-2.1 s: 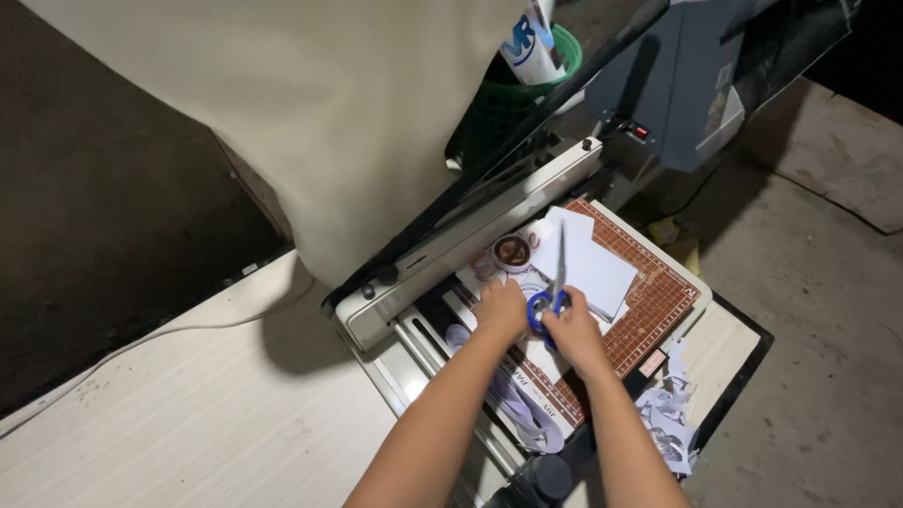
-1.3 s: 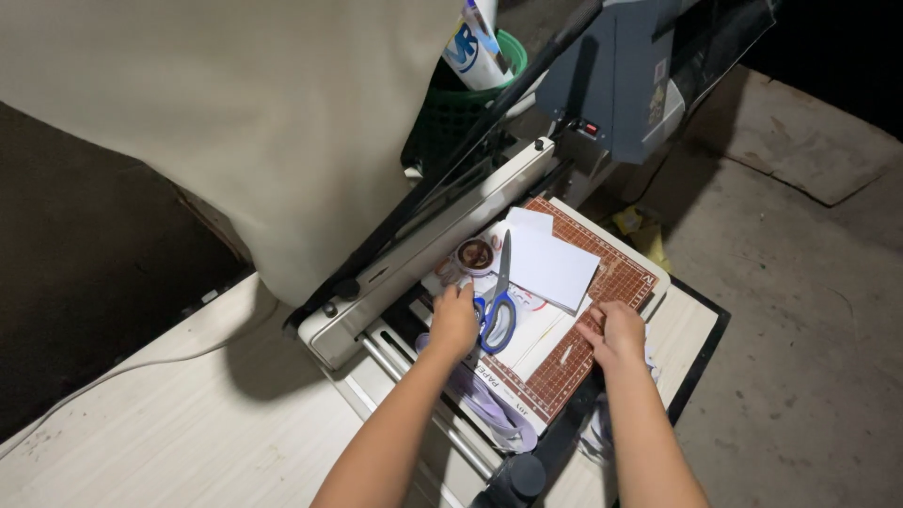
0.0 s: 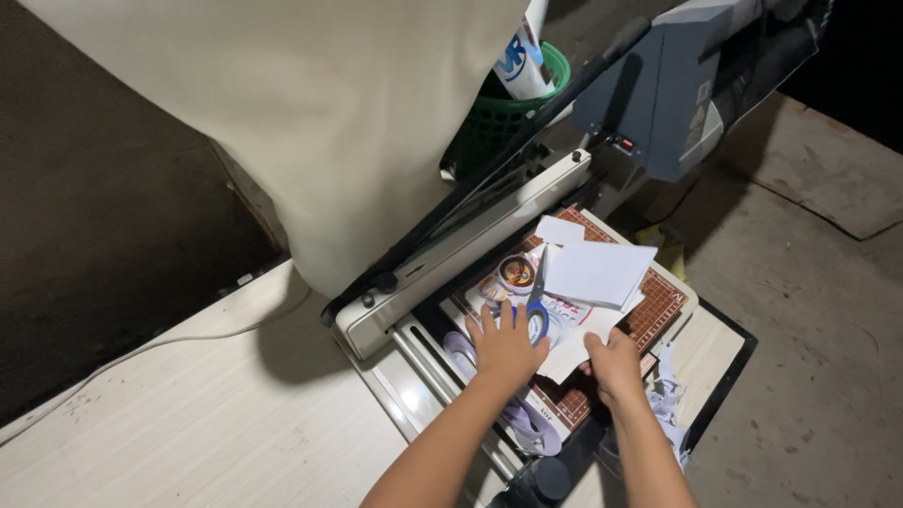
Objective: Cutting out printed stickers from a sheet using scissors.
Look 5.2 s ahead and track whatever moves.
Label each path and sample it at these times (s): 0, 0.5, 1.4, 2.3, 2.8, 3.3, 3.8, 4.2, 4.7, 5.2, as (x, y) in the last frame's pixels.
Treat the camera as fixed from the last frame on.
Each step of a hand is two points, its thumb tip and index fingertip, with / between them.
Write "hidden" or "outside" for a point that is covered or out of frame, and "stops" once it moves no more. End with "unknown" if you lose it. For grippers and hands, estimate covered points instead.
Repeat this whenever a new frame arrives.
Service Heart logo sheet: (562, 322) (595, 325) (610, 332) (664, 422) (684, 452) (684, 467) outside outside (438, 489) (359, 464)
stack of Service Heart logo sheets: (563, 329) (581, 339) (608, 351) (661, 429) (661, 443) (640, 431) (548, 450) (518, 447) (478, 430) (363, 460)
bunch of round seal prints: (528, 296) (528, 296) (528, 296) (612, 436) (616, 456) (598, 448) (506, 476) (489, 480) (445, 466) outside
round blue logo sticker: hidden hidden hidden (650, 361) (650, 361) (650, 361) (650, 361) (461, 369) (589, 333) (570, 355)
stack of blank white paper: (598, 272) (597, 268) (596, 266) (596, 294) (605, 299) stops
left hand: (546, 342)/(518, 304) (577, 333)/(585, 291) (554, 313)/(570, 280) (569, 340)/(572, 315) (591, 412)/(581, 393) (582, 411)/(588, 379) (474, 450)/(479, 402) (458, 454)/(467, 405) (410, 447)/(413, 397) (295, 488)/(291, 453)
right hand: (585, 333)/(582, 335) (583, 346)/(582, 350) (626, 367)/(625, 362) (696, 479)/(695, 461) (696, 493)/(687, 476) (681, 473)/(667, 457) (633, 406)/(629, 392) (477, 348)/(486, 336) (581, 324)/(589, 311) (559, 364)/(587, 337)

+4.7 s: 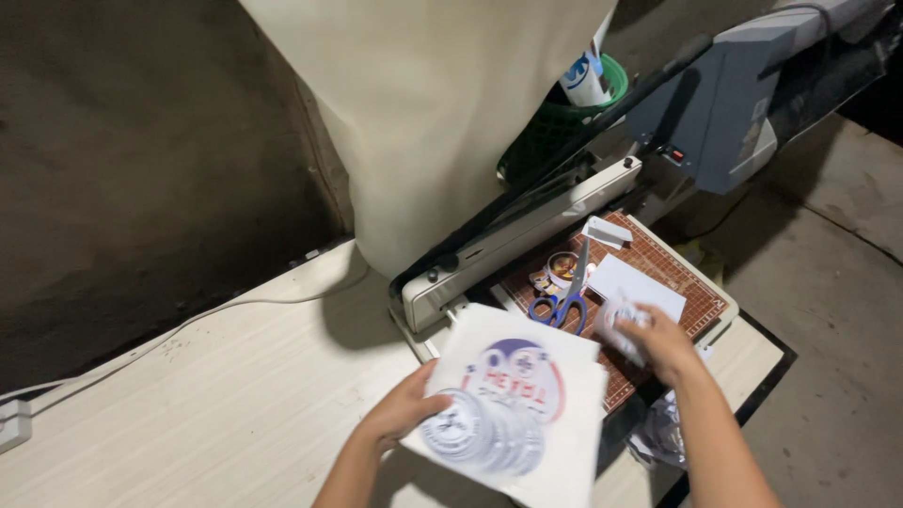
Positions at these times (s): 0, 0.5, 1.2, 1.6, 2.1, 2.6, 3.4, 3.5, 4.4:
Service Heart logo sheet: (514, 392) (403, 417) (494, 338) (506, 336) (513, 332) (532, 323) (523, 327) (511, 332) (312, 483)
stack of Service Heart logo sheets: (515, 399) (404, 421) (496, 344) (506, 341) (513, 338) (532, 329) (523, 332) (512, 338) (312, 486)
bunch of round seal prints: (481, 430) (369, 462) (483, 394) (504, 391) (506, 386) (519, 369) (642, 335) (635, 344) (638, 352)
round blue logo sticker: (624, 325) (603, 346) (601, 351) (601, 351) (601, 351) (601, 351) hidden hidden hidden
left hand: (453, 407)/(457, 367) (346, 435)/(342, 408) (448, 383)/(439, 354) (475, 378)/(467, 355) (480, 368)/(473, 346) (501, 350)/(496, 333) (485, 363)/(480, 339) (456, 368)/(452, 342) (323, 443)/(323, 439)
right hand: (616, 319)/(624, 309) (590, 357)/(620, 334) (602, 318)/(608, 311) (537, 362)/(560, 344) (532, 355)/(566, 349) (539, 350)/(567, 345) (633, 338)/(648, 325) (634, 343)/(650, 332) (587, 307)/(602, 308)

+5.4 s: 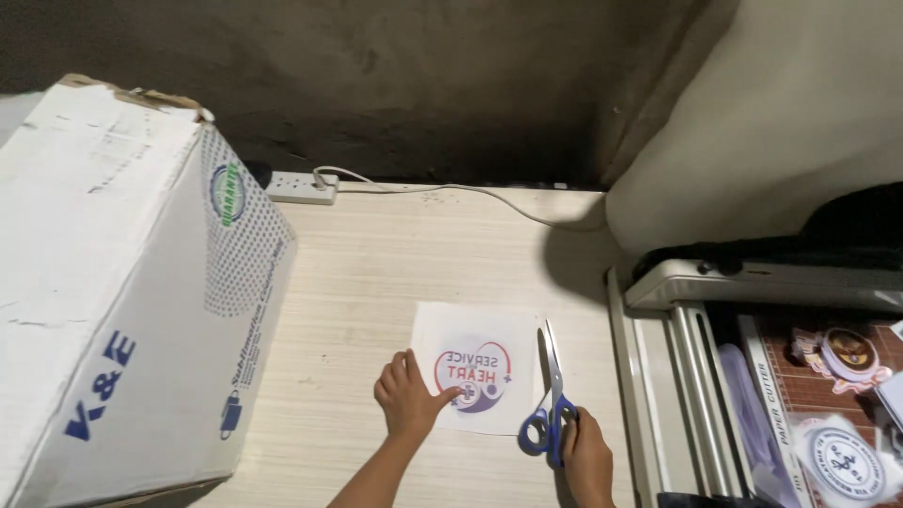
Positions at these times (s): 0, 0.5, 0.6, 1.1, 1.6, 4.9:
blue-handled scissors: (555, 399) (524, 404) (521, 403) (520, 396) (515, 403) (475, 387)
Service Heart logo sheet: (473, 371) (463, 375) (463, 375) (456, 372) (458, 380) (420, 279)
stack of Service Heart logo sheets: (473, 373) (290, 394) stops
left hand: (460, 395)/(405, 356) (450, 401)/(406, 362) (449, 400)/(406, 361) (415, 379)/(406, 383) (408, 395)/(398, 378) (393, 324)/(410, 318)
right hand: (571, 421)/(576, 409) (561, 427)/(568, 415) (556, 425)/(567, 413) (530, 427)/(552, 415) (531, 432)/(555, 419) (503, 418)/(490, 409)

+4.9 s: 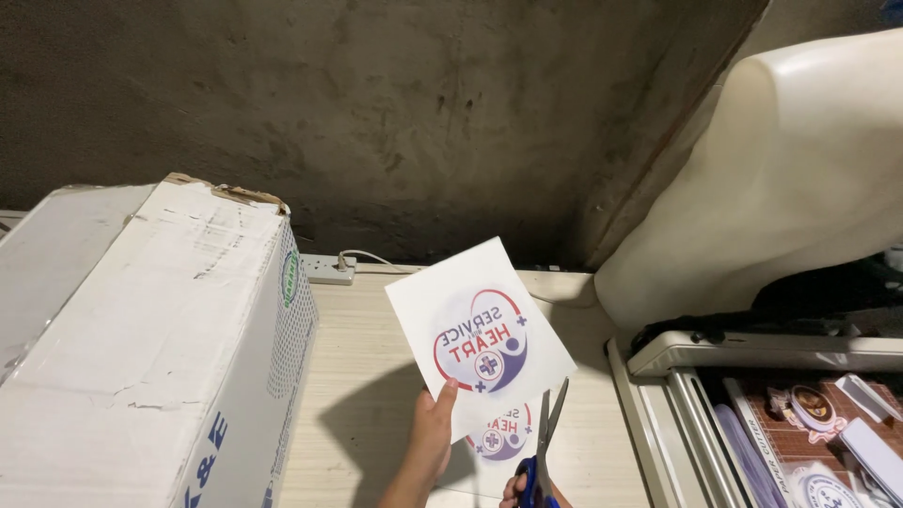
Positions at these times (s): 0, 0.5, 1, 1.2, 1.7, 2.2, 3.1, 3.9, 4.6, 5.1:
blue-handled scissors: (542, 450) (538, 445) (532, 439) (531, 439) (528, 438) (529, 438) (541, 436) (551, 436) stops
Service Heart logo sheet: (480, 339) (485, 340) (482, 345) (483, 349) (482, 350) (483, 352) (495, 360) (499, 372) (496, 375) (490, 376)
left hand: (453, 380)/(465, 375) (456, 384)/(468, 378) (458, 391)/(470, 386) (458, 394)/(469, 388) (456, 397)/(465, 387) (453, 396)/(463, 391) (461, 401)/(472, 411) (462, 404)/(469, 405) (460, 405)/(465, 406) (450, 406)/(454, 400)

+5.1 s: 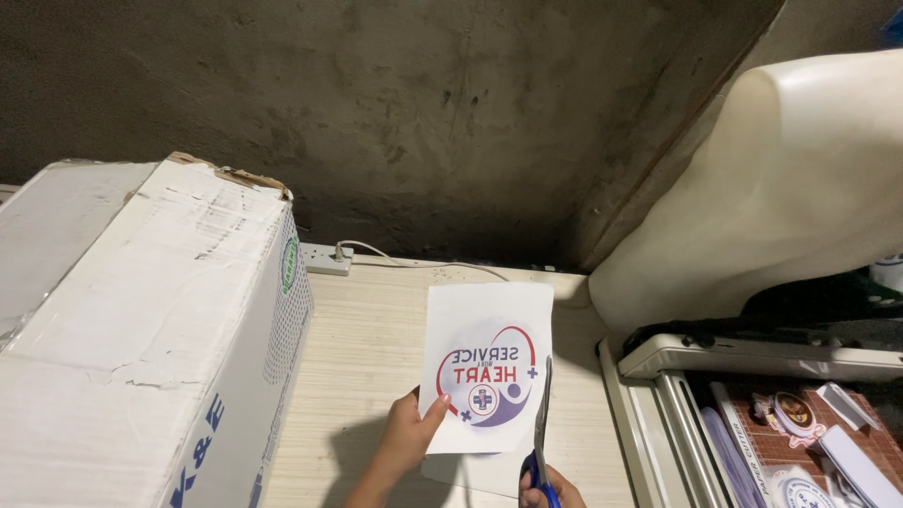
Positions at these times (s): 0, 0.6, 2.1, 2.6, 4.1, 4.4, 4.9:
blue-handled scissors: (540, 437) (550, 434) (559, 445) (561, 452) (549, 438) (546, 439) (540, 440)
Service Heart logo sheet: (487, 371) (494, 380) (478, 397) (478, 401) (491, 378) (488, 378) (477, 381)
left hand: (446, 399)/(450, 393) (451, 403)/(458, 398) (427, 389)/(438, 385) (421, 390)/(433, 385) (432, 400)/(440, 396) (428, 398)/(436, 393) (416, 394)/(426, 388)
right hand: (523, 486)/(527, 486) (544, 471)/(535, 474) (564, 483)/(564, 488) (565, 495)/(567, 498) (545, 485)/(534, 480) (539, 479)/(536, 480) (534, 481)/(534, 480)

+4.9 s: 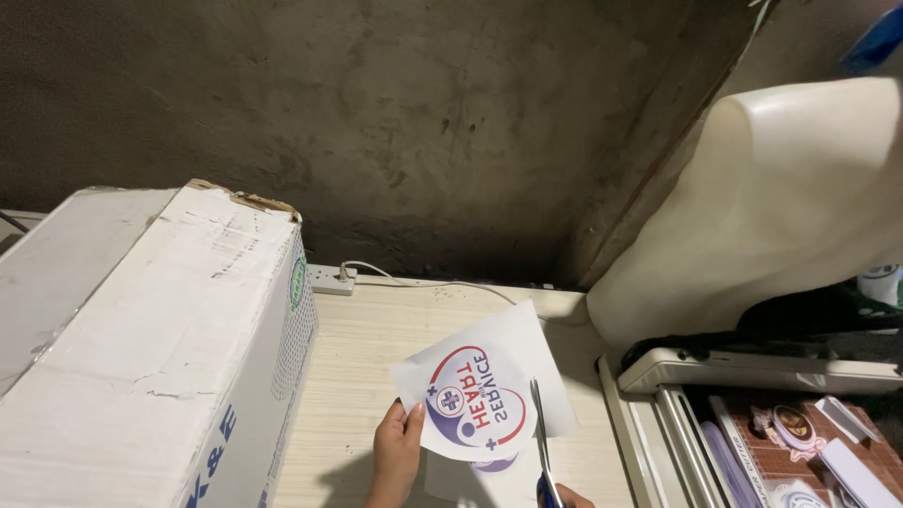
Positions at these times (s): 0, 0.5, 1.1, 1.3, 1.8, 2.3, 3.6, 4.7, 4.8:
Service Heart logo sheet: (480, 392) (479, 394) (481, 402) (479, 402) (478, 403) (486, 410) (482, 423) (471, 417) (469, 412)
left hand: (421, 405)/(430, 399) (420, 398)/(428, 397) (425, 400)/(434, 400) (422, 397)/(431, 398) (418, 392)/(429, 393) (429, 390)/(438, 396) (423, 392)/(434, 390) (428, 368)/(439, 368) (431, 360)/(440, 360)
right hand: (538, 495)/(539, 495) (542, 503)/(542, 498) (549, 503)/(543, 504) (547, 506)/outside outside (551, 496)/(544, 504) outside/(545, 507) (549, 507)/outside outside

